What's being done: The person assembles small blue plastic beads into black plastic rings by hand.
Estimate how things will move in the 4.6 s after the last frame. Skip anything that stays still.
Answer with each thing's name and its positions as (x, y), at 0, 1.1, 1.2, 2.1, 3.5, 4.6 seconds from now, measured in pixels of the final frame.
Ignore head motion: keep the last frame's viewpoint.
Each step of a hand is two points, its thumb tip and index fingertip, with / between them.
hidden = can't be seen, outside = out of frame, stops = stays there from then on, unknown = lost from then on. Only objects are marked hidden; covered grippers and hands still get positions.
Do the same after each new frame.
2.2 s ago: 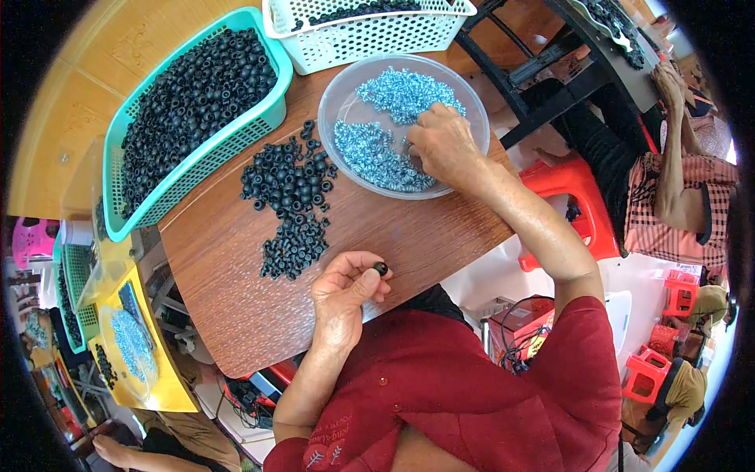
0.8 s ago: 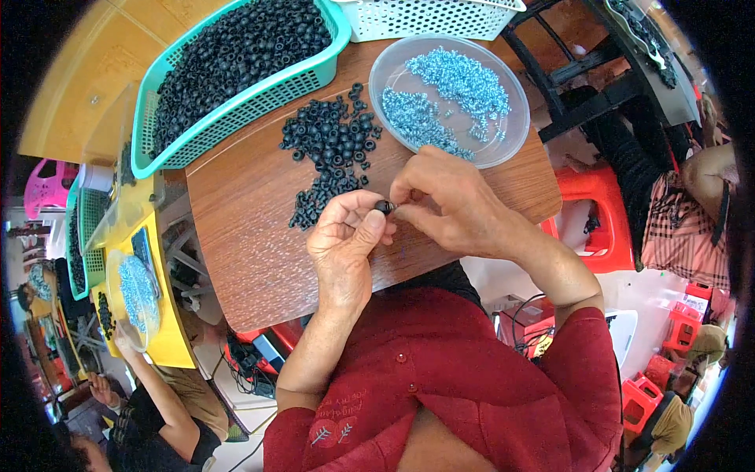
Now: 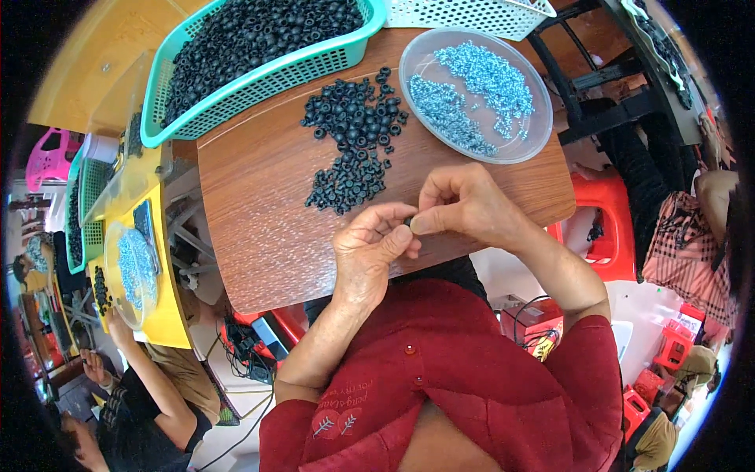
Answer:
black plastic ring: (409, 222) (378, 227) (381, 228) (395, 220) (405, 220) (415, 219)
small blue bead: hidden (379, 227) (383, 226) (396, 219) hidden hidden
small black plastic cap: hidden hidden (401, 182) (405, 215) (419, 217) (421, 218)
left hand: (406, 228)/(407, 213) (371, 234)/(379, 217) (374, 233)/(380, 217) (388, 227)/(390, 210) (401, 224)/(401, 207) (413, 224)/(413, 207)
right hand: (417, 225)/(429, 220) (407, 175)/(405, 167) (411, 184)/(411, 177) (411, 230)/(405, 220) (426, 226)/(426, 210) (432, 220)/(430, 215)

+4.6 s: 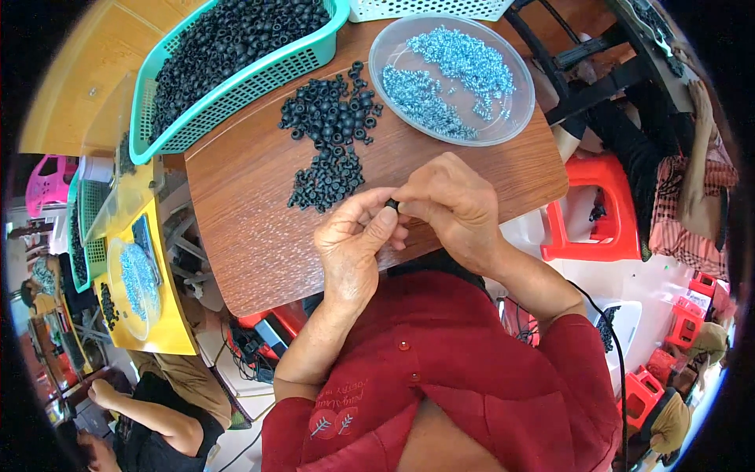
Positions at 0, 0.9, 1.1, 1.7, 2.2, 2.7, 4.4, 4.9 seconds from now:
black plastic ring: (392, 205) (409, 201) (412, 196) (418, 208) outside hidden hidden hidden
left hand: (390, 211)/(390, 194) (393, 197)/(398, 195) (395, 198)/(408, 200) (408, 209)/(419, 211) (349, 155)/(353, 133) (354, 139)/(358, 128) (415, 207)/(417, 196) (414, 206)/(415, 196)
right hand: (409, 206)/(405, 200) (404, 215)/(408, 185) (417, 207)/(417, 178) (424, 222)/(423, 195) outside (478, 14)/outside (460, 94)/(463, 92) (460, 93)/(465, 92)

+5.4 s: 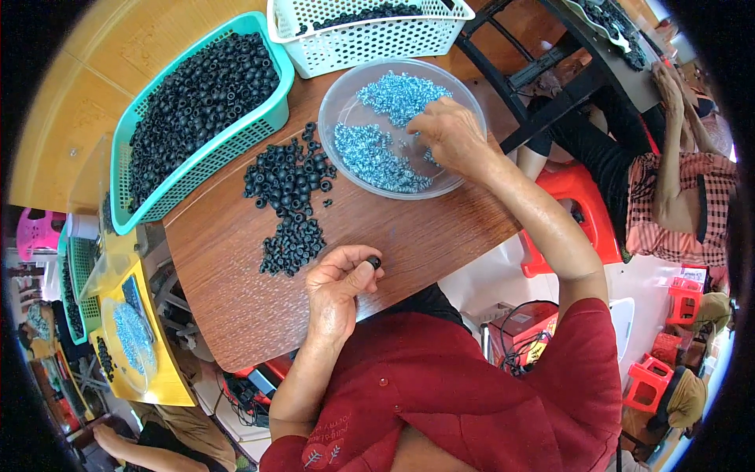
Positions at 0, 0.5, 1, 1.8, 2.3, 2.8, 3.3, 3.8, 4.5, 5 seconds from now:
black plastic ring: (373, 262) (372, 260) (372, 259) (354, 257) (332, 264) (317, 277) (318, 275) (322, 270) (335, 272) (334, 271)
small blue bead: hidden hidden hidden (356, 257) (336, 266) (318, 275) (318, 274) (323, 270) hidden hidden
small black plastic cap: (328, 203) (328, 203) (328, 203) (328, 203) (328, 203) (330, 220) (333, 240) (336, 263) (337, 275) (342, 269)
left hand: (371, 267)/(373, 255) (369, 264)/(372, 254) (368, 263)/(371, 254) (351, 264)/(349, 247) (329, 271)/(333, 255) (310, 284)/(316, 270) (310, 281)/(317, 268) (315, 279)/(321, 262) (332, 279)/(332, 262) (330, 280)/(330, 262)
right hand: (422, 136)/(418, 133) (411, 146)/(404, 145) (423, 136)/(413, 137) (372, 260)/(365, 253) (349, 276)/(334, 267) (326, 222)/(323, 211) (334, 223)/(331, 212) (345, 265)/(341, 258) (349, 278)/(340, 271) (351, 273)/(348, 264)

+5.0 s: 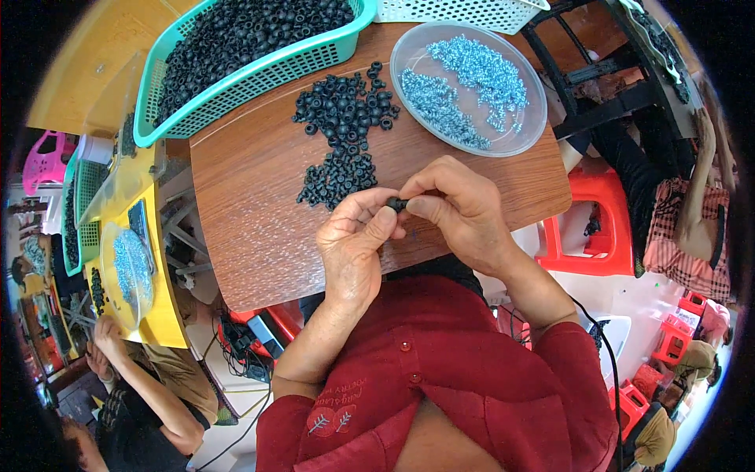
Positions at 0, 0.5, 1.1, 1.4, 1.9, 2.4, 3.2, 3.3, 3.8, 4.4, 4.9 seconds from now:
black plastic ring: (394, 204) (398, 206) (408, 201) (407, 197) (419, 198) (421, 203) (425, 194) (424, 195) (431, 199) (428, 201) (435, 202)
left hand: (390, 212)/(390, 194) (397, 213)/(396, 195) (406, 210)/(406, 196) (400, 204)/(401, 193) (401, 196)/(410, 193) (411, 205)/(423, 210) (415, 192)/(422, 190) (413, 192)/(421, 190) (416, 197)/(426, 194) (418, 200)/(432, 207) (426, 196)/(441, 213)
right hand: (415, 208)/(415, 197) (416, 203)/(414, 193) (421, 202)/(418, 192) (422, 215)/(418, 189) (420, 213)/(425, 181) (421, 215)/(427, 191) (426, 205)/(433, 177) (425, 206)/(430, 177) (429, 212)/(435, 183) (429, 215)/(434, 183) (434, 213)/(438, 189)

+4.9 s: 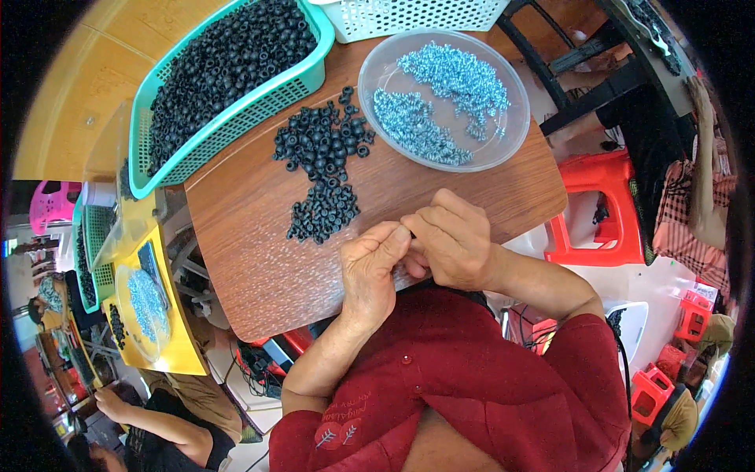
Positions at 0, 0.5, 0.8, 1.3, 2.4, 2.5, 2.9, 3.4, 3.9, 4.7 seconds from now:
black plastic ring: (363, 151) (363, 151) (363, 151) hidden (386, 228) (396, 231) (394, 229) (395, 216) (389, 223) (388, 234)
small blue bead: hidden hidden hidden hidden hidden hidden hidden (403, 212) (392, 226) hidden
left hand: (400, 229)/(419, 242) (347, 241)/(346, 219) (334, 244)/(327, 222) (338, 248)/(334, 231) (388, 237)/(386, 220) (395, 237)/(394, 222) (392, 234)/(393, 219) (392, 227)/(389, 208) (389, 237)/(383, 220) (382, 247)/(374, 234)
right hand: (413, 241)/(411, 220) (455, 32)/(455, 12) outside (371, 165)/(373, 159) (453, 148)/(454, 141) (464, 123)/(462, 116) (448, 119)/(447, 115) (414, 215)/(410, 205) (400, 230)/(397, 224) (386, 237)/(391, 228)

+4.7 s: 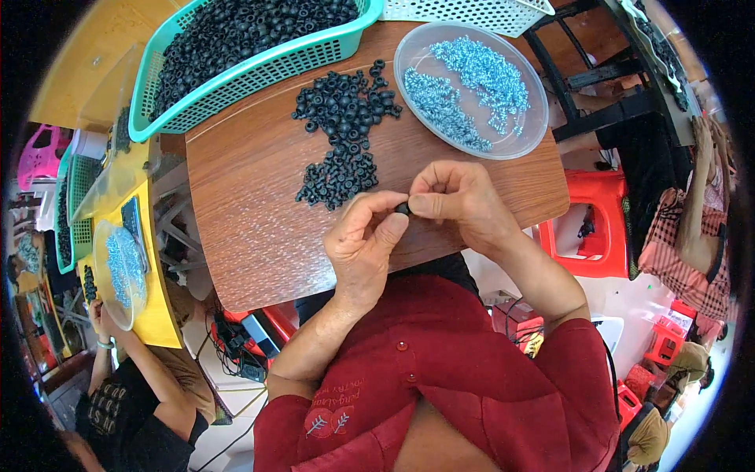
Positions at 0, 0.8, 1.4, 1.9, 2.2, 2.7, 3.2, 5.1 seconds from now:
black plastic ring: (403, 209) (387, 213) (404, 240) (369, 244) (363, 235) (370, 224) (378, 216) (410, 209)
small blue bead: hidden hidden (405, 240) (370, 243) (365, 235) (371, 223) hidden hidden
small black plastic cap: hidden hidden hidden hidden hidden (393, 192) (389, 213) hidden
left hand: (404, 218)/(397, 204) (386, 224)/(386, 205) (398, 246)/(399, 230) (365, 250)/(367, 234) (361, 244)/(360, 228) (366, 233)/(365, 216) (375, 225)/(371, 204) (404, 205)/(404, 200)
right hand: (411, 208)/(415, 200) (392, 210)/(396, 218) (413, 157)/(409, 134) (389, 191)/(383, 179) (385, 195)/(385, 181) (404, 198)/(400, 188) (398, 222)/(396, 211) (417, 231)/(417, 198)

